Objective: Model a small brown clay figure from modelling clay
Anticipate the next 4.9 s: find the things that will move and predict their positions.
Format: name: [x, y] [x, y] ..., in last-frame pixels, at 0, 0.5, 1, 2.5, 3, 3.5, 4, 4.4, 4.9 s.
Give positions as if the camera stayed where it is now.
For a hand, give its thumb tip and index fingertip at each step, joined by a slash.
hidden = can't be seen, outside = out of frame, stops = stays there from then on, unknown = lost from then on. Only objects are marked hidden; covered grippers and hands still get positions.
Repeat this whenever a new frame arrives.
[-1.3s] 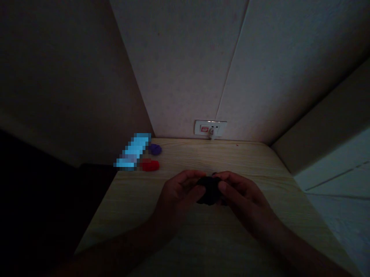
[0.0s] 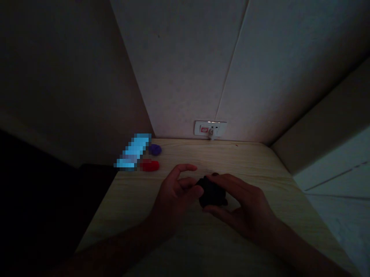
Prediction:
black clay lump: [210, 192] [214, 193] [214, 197] [244, 116] [236, 125] [234, 125] [224, 117] [220, 128] [219, 132]
left hand: [207, 185]/[195, 169] [215, 205]/[211, 178] [213, 199]/[210, 190] [244, 108]/[243, 102] [221, 125]/[230, 114] [237, 129]/[220, 110] [240, 127]/[230, 104] [224, 132]/[227, 117] [219, 125]/[215, 112]
right hand: [205, 209]/[204, 181] [215, 201]/[208, 193] [206, 207]/[209, 192] [255, 107]/[235, 108] [210, 139]/[209, 122] [229, 129]/[215, 124] [224, 128]/[223, 116] [223, 128]/[221, 127] [228, 118]/[222, 133]

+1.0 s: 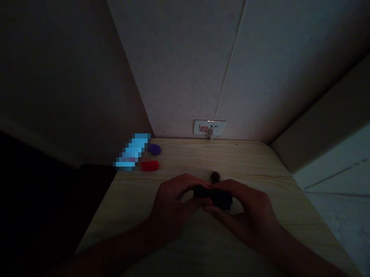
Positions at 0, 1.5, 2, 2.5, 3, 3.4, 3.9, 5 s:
black clay lump: [213, 197] [243, 115] [235, 125] [233, 125] [223, 117] [219, 128] [218, 132] [224, 129]
left hand: [213, 199]/[210, 190] [243, 108]/[242, 102] [220, 125]/[228, 114] [236, 129]/[219, 110] [239, 127]/[229, 103] [223, 132]/[226, 116] [218, 125]/[214, 112] [220, 119]/[201, 106]
right hand: [205, 207]/[209, 191] [255, 106]/[234, 107] [209, 139]/[208, 122] [228, 129]/[214, 124] [223, 128]/[222, 116] [222, 128]/[220, 127] [227, 118]/[221, 133] [219, 142]/[217, 138]

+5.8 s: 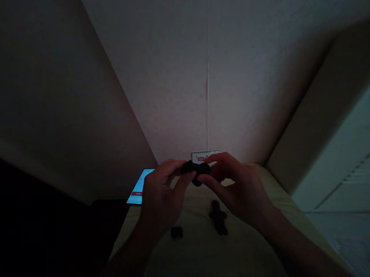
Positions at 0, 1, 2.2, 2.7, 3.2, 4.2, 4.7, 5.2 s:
black clay lump: [196, 171] [199, 171] [201, 168] [201, 181] [203, 172] [200, 174] [197, 183] [193, 186]
left hand: [193, 170]/[197, 168] [211, 180]/[201, 169] [200, 172]/[191, 154] [194, 169]/[195, 171] [203, 179]/[195, 170] [204, 171]/[207, 160] [212, 185]/[214, 179] [206, 182]/[211, 176]
right hand: [198, 179]/[204, 167] [205, 181]/[208, 169] [208, 178]/[196, 170] [203, 181]/[198, 177] [211, 174]/[200, 153] [205, 169]/[213, 188] [210, 185]/[203, 181] [211, 184]/[209, 182]

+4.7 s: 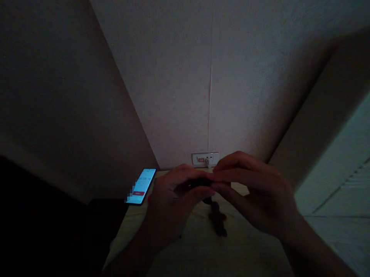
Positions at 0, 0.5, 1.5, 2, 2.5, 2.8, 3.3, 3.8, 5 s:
black clay lump: [200, 184] [196, 187] [196, 191] [192, 196] [189, 196] [181, 190] [180, 176] [188, 173] [182, 199]
left hand: [215, 186]/[217, 180] [209, 183]/[214, 177] [211, 186]/[218, 188] [208, 190]/[212, 200] [207, 190]/[209, 200] [198, 182]/[198, 194] [191, 168]/[202, 166] [195, 170]/[197, 173] [188, 201]/[190, 194]
right hand: [213, 186]/[207, 182] [213, 185]/[212, 183] [214, 190]/[211, 192] [213, 193]/[212, 199] [215, 195]/[214, 198] [218, 190]/[218, 191] [218, 172]/[217, 166] [215, 162]/[217, 172] [205, 172]/[208, 175]

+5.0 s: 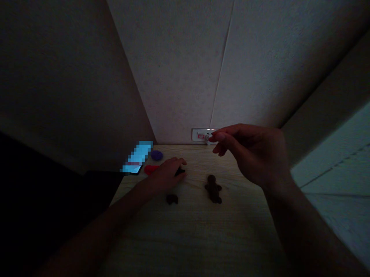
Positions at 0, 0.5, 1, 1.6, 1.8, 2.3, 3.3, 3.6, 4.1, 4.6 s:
brown clay figure: [213, 189] [213, 189] [213, 189] [214, 193] [211, 190] [209, 184] [207, 185] [208, 187] [205, 187] [204, 186]
left hand: [184, 173]/[187, 167] [187, 164]/[189, 160] [213, 178]/[213, 184] [216, 184]/[216, 178] [212, 179]/[213, 173] [206, 173]/[204, 170] [206, 175]/[203, 170] [208, 177]/[207, 173] [206, 174]/[207, 172] [211, 189]/[208, 172]
right hand: [212, 132]/[213, 140] [205, 136]/[206, 146] [224, 166]/[229, 169] [228, 174]/[234, 177] [228, 172]/[227, 171] [226, 179]/[225, 173] [225, 188]/[232, 188] [226, 176]/[223, 177] [225, 179]/[225, 178] [224, 178]/[223, 178]

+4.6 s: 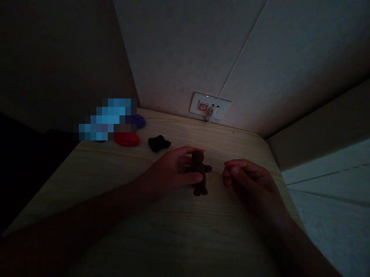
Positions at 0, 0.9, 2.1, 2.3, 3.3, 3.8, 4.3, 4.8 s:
brown clay figure: [199, 173] [199, 172] [200, 175] [200, 176] [203, 179] [204, 188] stops
left hand: [206, 178]/[204, 155] [207, 177]/[204, 154] [207, 181]/[205, 157] [208, 182]/[205, 157] [210, 184]/[202, 164] [211, 194]/[203, 161] [177, 138]/[181, 128] [161, 146]/[163, 138]
right hand: [230, 167]/[226, 165] [227, 172]/[222, 162] [235, 165]/[232, 189] [224, 170]/[228, 179] [228, 166]/[223, 174] [213, 173]/[211, 176] [209, 170]/[204, 171] [211, 168]/[206, 169]

